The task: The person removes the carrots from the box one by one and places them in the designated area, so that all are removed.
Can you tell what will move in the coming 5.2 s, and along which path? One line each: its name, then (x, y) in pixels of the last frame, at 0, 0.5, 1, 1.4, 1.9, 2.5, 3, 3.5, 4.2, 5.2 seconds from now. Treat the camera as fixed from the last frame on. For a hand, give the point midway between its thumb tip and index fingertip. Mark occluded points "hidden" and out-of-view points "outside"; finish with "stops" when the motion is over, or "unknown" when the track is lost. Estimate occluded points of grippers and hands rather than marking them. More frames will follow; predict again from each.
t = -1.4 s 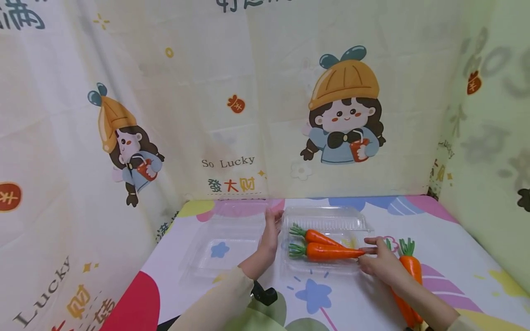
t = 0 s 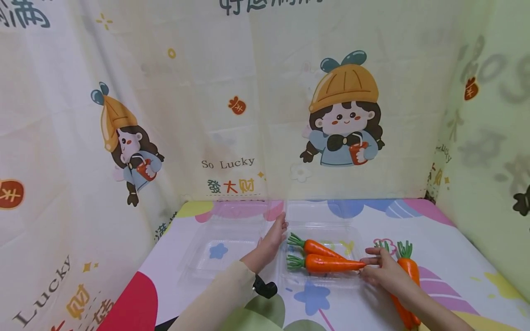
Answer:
orange toy carrot: (326, 264) (326, 264) (326, 264) (326, 264) (329, 262) (328, 261) (330, 253) (338, 248) (356, 251) (429, 279)
left hand: (284, 217) (285, 234) (285, 251) (284, 254) stops
right hand: (366, 263) (355, 255) (334, 267) (327, 268) (319, 268) (319, 265) (322, 251) (330, 234) (356, 239) (430, 262)

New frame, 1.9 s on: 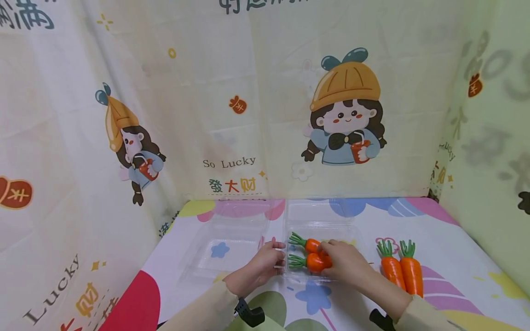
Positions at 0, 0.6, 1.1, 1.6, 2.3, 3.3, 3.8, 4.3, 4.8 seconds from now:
orange toy carrot: (328, 262) (327, 261) (329, 253) (338, 248) (357, 251) (432, 279) (434, 285) (437, 290) (437, 290)
right hand: (320, 268) (321, 265) (323, 251) (332, 234) (357, 239) (433, 262) unknown

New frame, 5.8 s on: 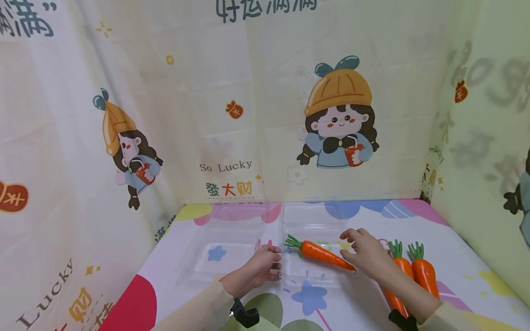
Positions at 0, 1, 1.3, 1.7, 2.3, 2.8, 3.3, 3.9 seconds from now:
orange toy carrot: (320, 254) (320, 253) (320, 253) (320, 252) (320, 248) (323, 240) (331, 240) (354, 238)
right hand: (342, 251) (316, 256) (308, 254) (306, 253) (306, 247) (310, 237) (321, 228) (347, 221)

